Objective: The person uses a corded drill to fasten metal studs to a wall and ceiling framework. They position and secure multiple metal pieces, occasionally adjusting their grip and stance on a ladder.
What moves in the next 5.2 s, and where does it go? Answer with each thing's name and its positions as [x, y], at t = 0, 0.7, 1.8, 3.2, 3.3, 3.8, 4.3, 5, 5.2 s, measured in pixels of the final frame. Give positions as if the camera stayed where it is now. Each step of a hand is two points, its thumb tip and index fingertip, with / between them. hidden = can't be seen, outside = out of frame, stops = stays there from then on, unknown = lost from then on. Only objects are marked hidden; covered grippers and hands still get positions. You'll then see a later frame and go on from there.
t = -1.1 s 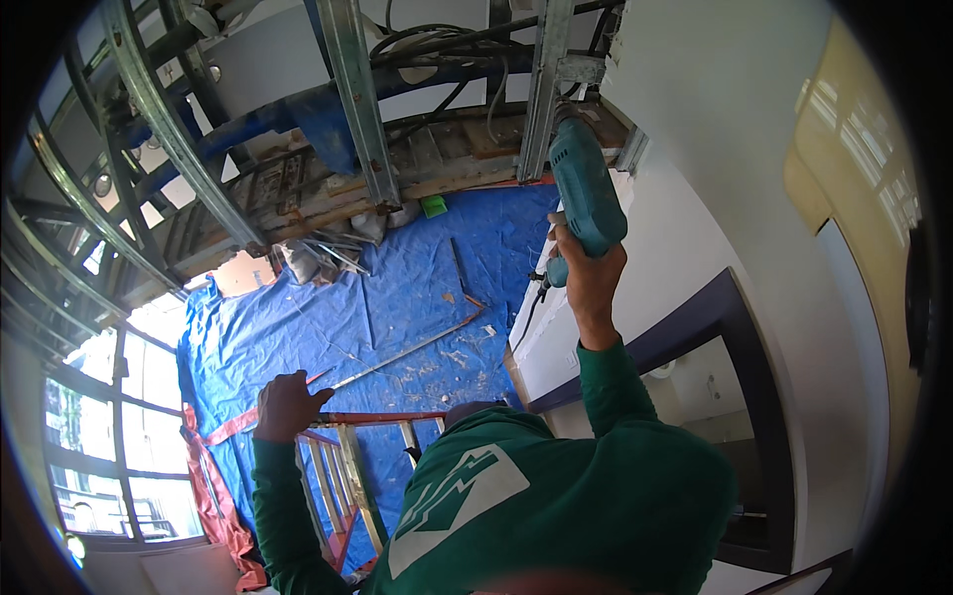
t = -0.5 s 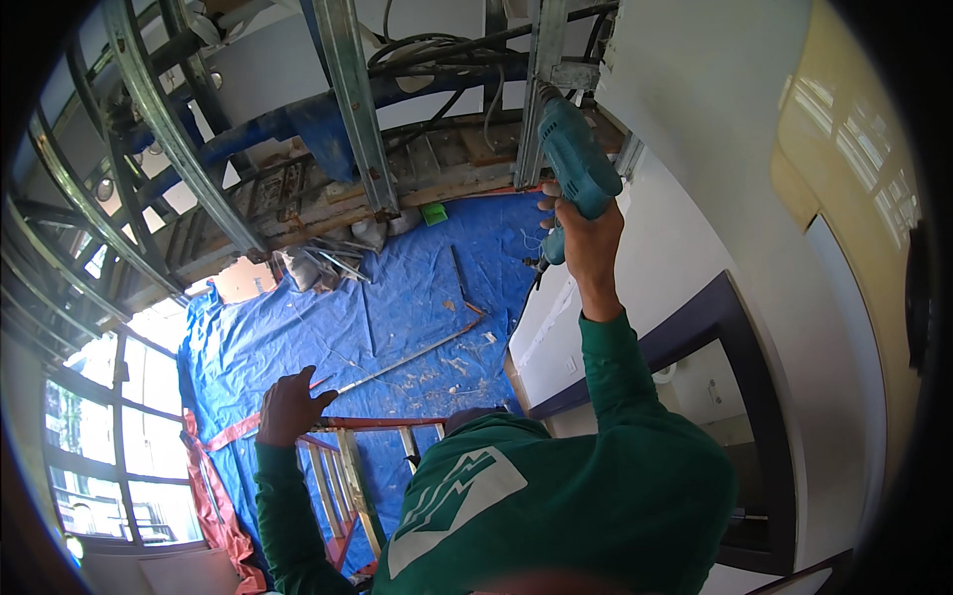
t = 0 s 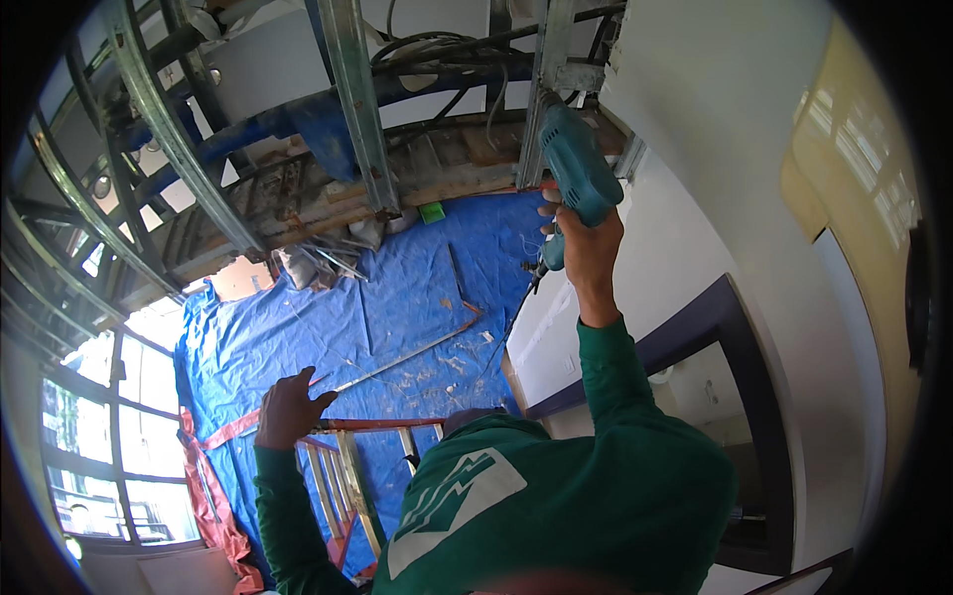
teal corded drill: [579, 165] [589, 165] [579, 158] [515, 263] [488, 277] [462, 292] [478, 350] [463, 356] [480, 366]
left hand: [331, 396]/[310, 368] [335, 400]/[312, 370] [338, 401]/[316, 368] [297, 329]/[317, 310] [289, 319]/[318, 306] [307, 359]/[292, 343] [344, 393]/[322, 381] [213, 245]/[206, 221] [219, 199]/[206, 181]
right hand: [559, 207]/[566, 178] [577, 208]/[574, 179] [557, 199]/[578, 178] [539, 314]/[514, 273] [517, 329]/[485, 291] [496, 332]/[470, 303] [497, 365]/[486, 352] [484, 370]/[475, 358] [503, 381]/[494, 367]

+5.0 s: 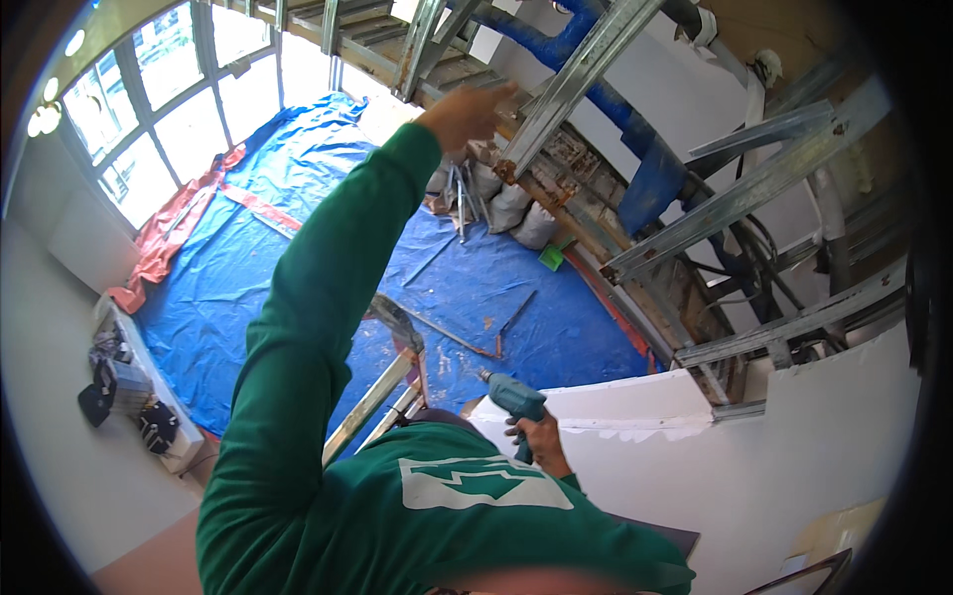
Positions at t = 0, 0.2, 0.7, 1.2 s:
left hand: [497, 123]/[512, 103] [533, 103]/[535, 76] [530, 95]/[518, 95] [554, 71]/[546, 59]
right hand: [518, 423]/[519, 408] [522, 444]/[523, 427] [518, 444]/[520, 426] [507, 437]/[508, 422]

